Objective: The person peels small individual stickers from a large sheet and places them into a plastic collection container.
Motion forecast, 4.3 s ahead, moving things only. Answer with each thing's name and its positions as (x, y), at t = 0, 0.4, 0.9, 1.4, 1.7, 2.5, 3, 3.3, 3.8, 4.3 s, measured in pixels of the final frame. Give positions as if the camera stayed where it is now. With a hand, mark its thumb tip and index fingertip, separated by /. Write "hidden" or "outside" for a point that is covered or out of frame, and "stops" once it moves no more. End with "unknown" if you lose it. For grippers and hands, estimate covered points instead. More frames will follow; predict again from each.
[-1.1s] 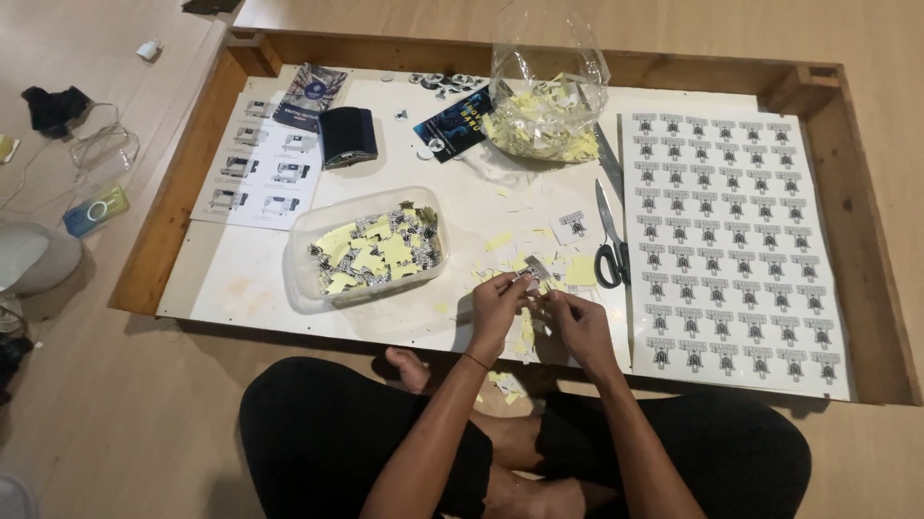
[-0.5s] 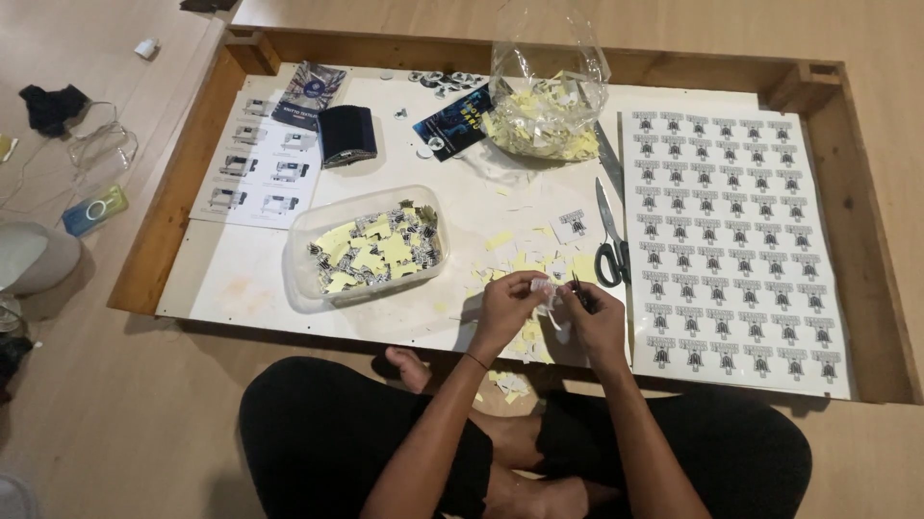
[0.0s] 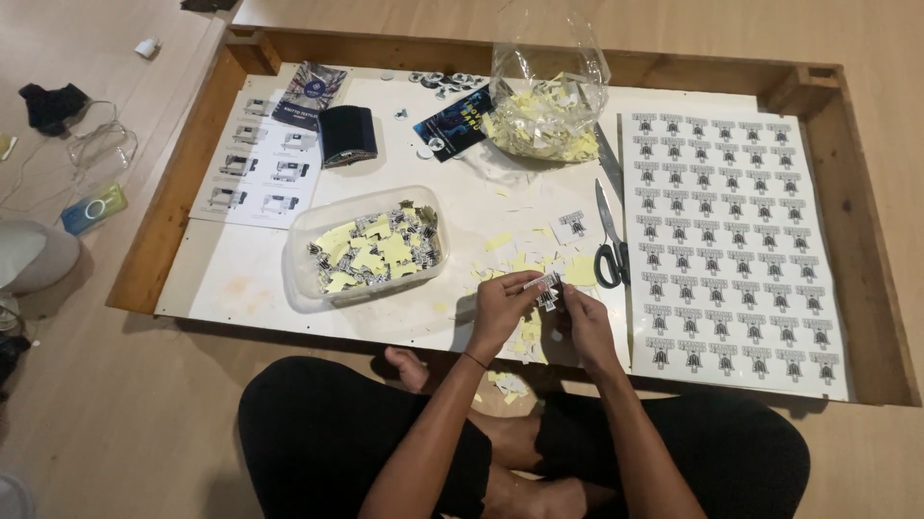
right hand: (571, 290)/(553, 304) (566, 290)/(549, 293) (566, 288)/(550, 290) (562, 286)/(556, 287) (541, 305)/(542, 302) (558, 291)/(549, 297) stops

